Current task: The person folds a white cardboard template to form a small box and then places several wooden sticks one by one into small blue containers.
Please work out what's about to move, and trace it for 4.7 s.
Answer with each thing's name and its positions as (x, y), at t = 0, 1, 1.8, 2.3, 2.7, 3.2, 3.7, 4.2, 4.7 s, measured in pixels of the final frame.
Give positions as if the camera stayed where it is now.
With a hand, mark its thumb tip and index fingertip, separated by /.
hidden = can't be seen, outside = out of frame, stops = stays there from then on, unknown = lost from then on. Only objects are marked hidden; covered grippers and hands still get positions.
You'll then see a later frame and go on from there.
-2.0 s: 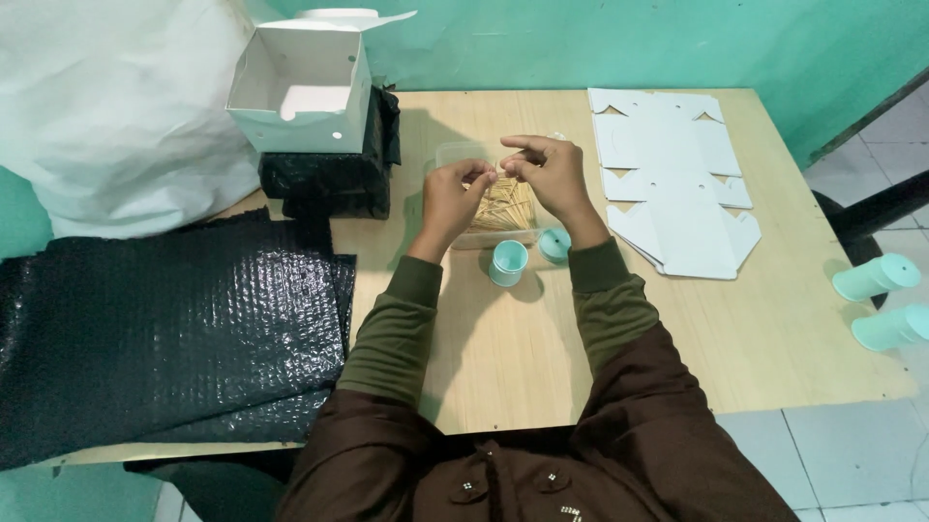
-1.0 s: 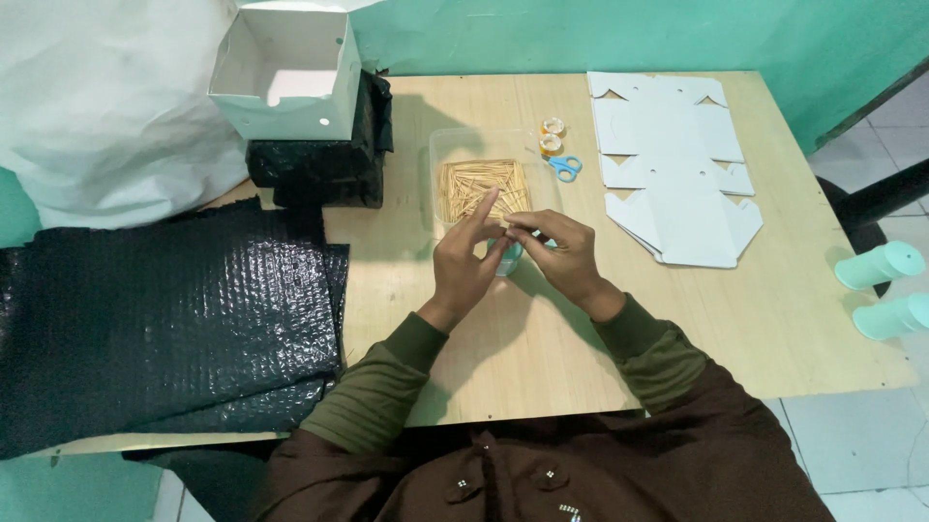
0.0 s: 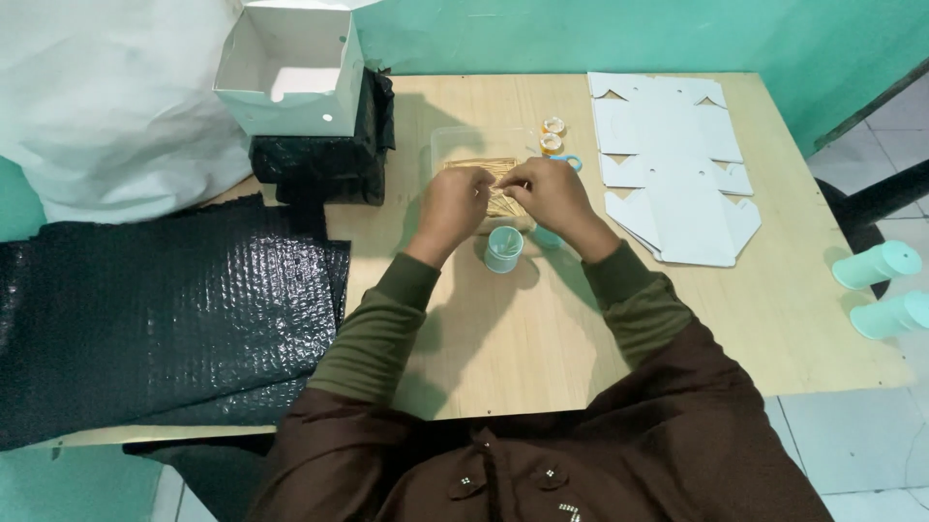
small bunch of wooden toothpicks: hidden (496, 175) (501, 165) (500, 166) (500, 167) (506, 190) (511, 238) hidden hidden
left hand: (482, 192)/(493, 180) (494, 193)/(493, 187) (501, 180)/(499, 170) (500, 178)/(499, 168) (501, 179)/(502, 166) (507, 202)/(502, 148) (512, 248)/(512, 185) (490, 200)/(498, 193) (487, 206)/(489, 205)
right hand: (507, 190)/(504, 184) (505, 182)/(498, 172) (501, 148)/(498, 139) (495, 156)/(495, 139) (497, 155)/(498, 148) (505, 180)/(508, 171) (511, 233)/(511, 229) (508, 181)/(507, 180) (509, 205)/(512, 201)

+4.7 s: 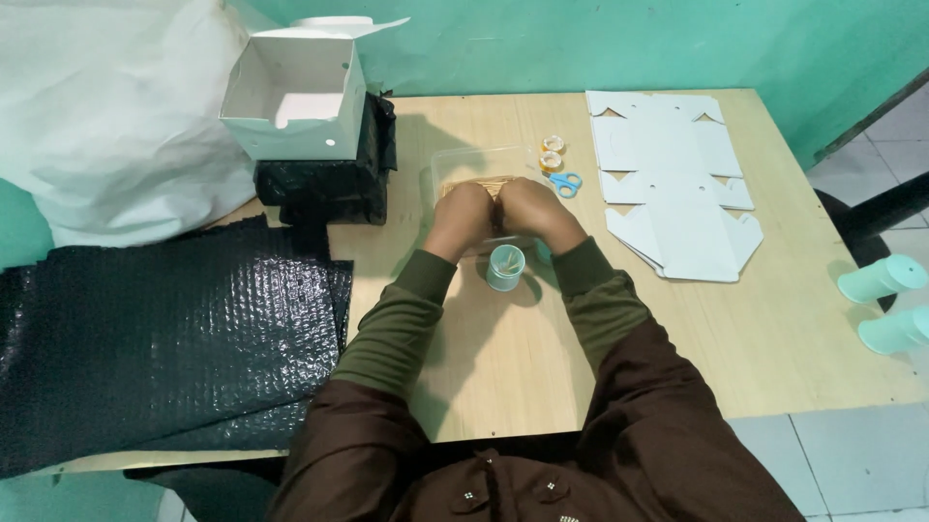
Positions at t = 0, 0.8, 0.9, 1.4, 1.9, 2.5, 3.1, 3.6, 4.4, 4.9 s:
small bunch of wooden toothpicks: hidden (497, 202) (499, 199) (502, 180) (512, 239) hidden hidden hidden hidden hidden
small bunch of wooden toothpicks: hidden hidden hidden hidden hidden hidden hidden (503, 218) (502, 191) (508, 179)
left hand: (484, 222)/(486, 220) (498, 214)/(500, 207) (496, 211)/(501, 204) (507, 189)/(507, 181) (518, 246)/(517, 233) (486, 230)/(497, 219) (484, 220)/(478, 217) (495, 225)/(497, 220) (500, 190)/(499, 187) (502, 215)/(499, 209)
right hand: (506, 220)/(509, 216) (504, 201)/(500, 195) (502, 199)/(499, 192) (505, 169)/(503, 136) (507, 231)/(508, 220) (516, 229)/(517, 223) (505, 223)/(508, 217) (510, 220)/(516, 221) (505, 200)/(504, 181) (506, 180)/(509, 167)

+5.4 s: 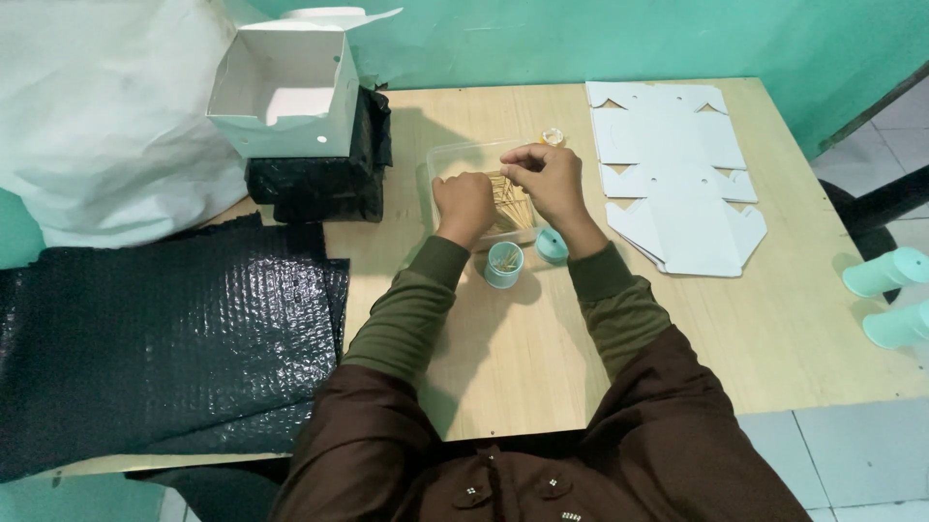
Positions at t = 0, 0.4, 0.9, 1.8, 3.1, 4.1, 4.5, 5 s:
small bunch of wooden toothpicks: (504, 170) (506, 168) (493, 186) (503, 247) hidden hidden hidden hidden
small bunch of wooden toothpicks: hidden hidden hidden hidden (489, 201) (485, 180) (498, 221) (507, 245)
left hand: (483, 200)/(479, 202) (488, 188)/(484, 188) (493, 196)/(478, 157) (476, 217)/(485, 202) (473, 206)/(481, 193) (481, 173)/(468, 147) (504, 208)/(501, 184) (502, 239)/(512, 227)
right hand: (504, 171)/(504, 158) (507, 168)/(508, 153) (495, 180)/(499, 163) (500, 233)/(505, 227) (503, 205)/(501, 200) (489, 194)/(489, 183) (501, 221)/(495, 211) (509, 244)/(505, 236)

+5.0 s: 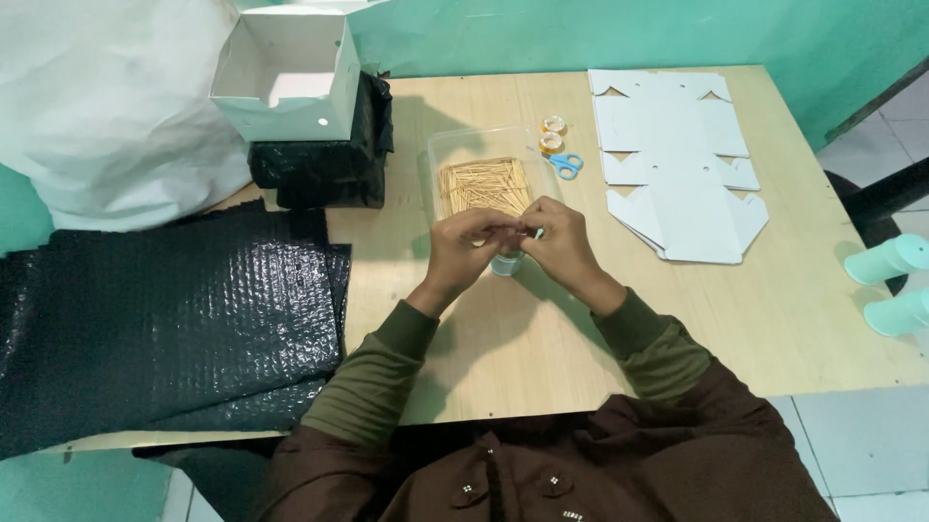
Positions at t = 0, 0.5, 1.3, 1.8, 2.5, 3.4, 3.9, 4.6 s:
small bunch of wooden toothpicks: hidden hidden hidden (498, 189) (504, 172) (498, 213) (509, 228) hidden
left hand: (510, 232)/(519, 219) (500, 234)/(514, 220) (479, 195)/(476, 192) (488, 191)/(494, 192) (500, 185)/(496, 142) (510, 220)/(498, 187) (516, 232)/(511, 198) (492, 237)/(504, 194)
right hand: (516, 237)/(512, 229) (530, 239)/(521, 231) (496, 195)/(500, 189) (500, 190)/(510, 190) (503, 169)/(501, 147) (508, 208)/(512, 193) (513, 222)/(512, 209) (506, 239)/(509, 234)

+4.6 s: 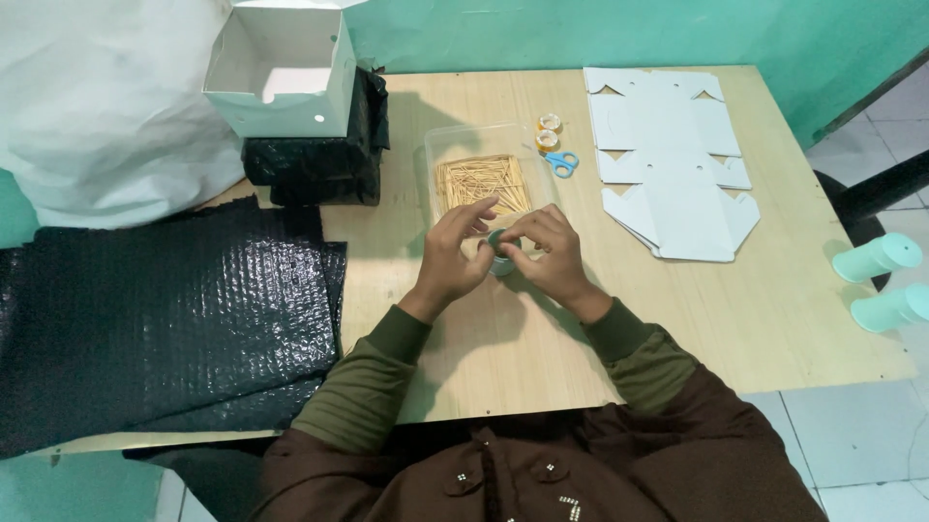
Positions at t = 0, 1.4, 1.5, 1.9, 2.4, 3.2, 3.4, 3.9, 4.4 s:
small bunch of wooden toothpicks: hidden (495, 180) (497, 178) (497, 169) (499, 159) (504, 189) (512, 209) (510, 243) hidden
left hand: (486, 241)/(498, 199) (486, 186)/(486, 181) (486, 184)/(487, 180) (489, 181)/(488, 170) (493, 175)/(492, 166) (504, 194)/(497, 143) (516, 205)/(515, 164) (504, 248)/(499, 182) (486, 186)/(493, 174)
right hand: (500, 244)/(502, 239) (503, 183)/(504, 175) (502, 182)/(501, 170) (501, 172)/(501, 160) (499, 144)/(501, 135) (508, 189)/(506, 173) (514, 206)/(513, 199) (518, 238)/(511, 231) (515, 188)/(512, 182)

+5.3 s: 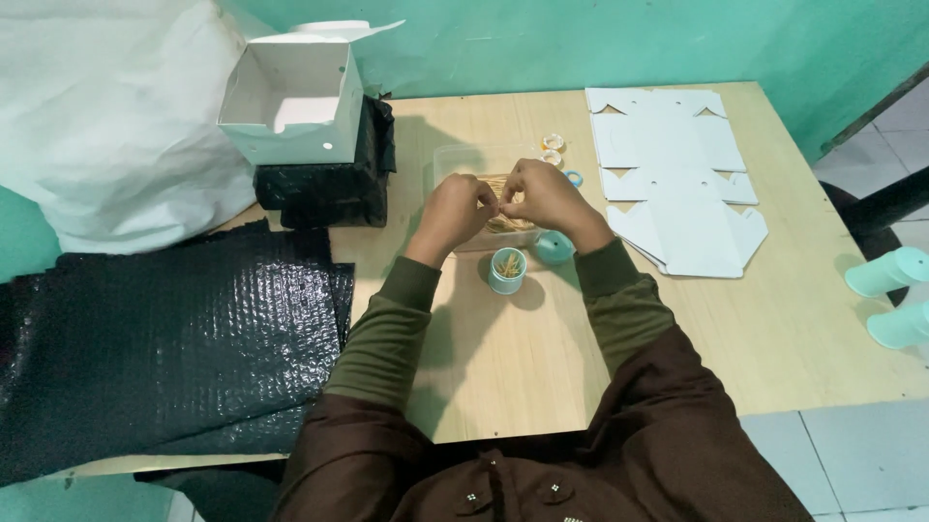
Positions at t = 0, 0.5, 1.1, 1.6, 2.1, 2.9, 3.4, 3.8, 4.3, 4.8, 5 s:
small bunch of wooden toothpicks: (498, 207) (495, 193) (500, 191) (501, 198) (505, 175) (513, 219) (514, 248) hidden hidden hidden hidden
left hand: (489, 214)/(491, 209) (491, 207)/(494, 198) (496, 202)/(496, 193) (504, 212)/(506, 202) (504, 188)/(501, 180) (514, 232)/(482, 169) (520, 254)/(493, 192) (485, 232)/(482, 178) (487, 217)/(485, 211) (492, 208)/(494, 202) (491, 209)/(491, 203)
right hand: (503, 210)/(508, 208) (503, 187)/(501, 179) (507, 188)/(505, 185) (507, 198)/(499, 186) (515, 164)/(512, 143) (515, 214)/(514, 202) (517, 240)/(513, 231) (516, 240)/(516, 231) (502, 211)/(503, 208) (506, 205)/(507, 204) (507, 195)/(499, 194)

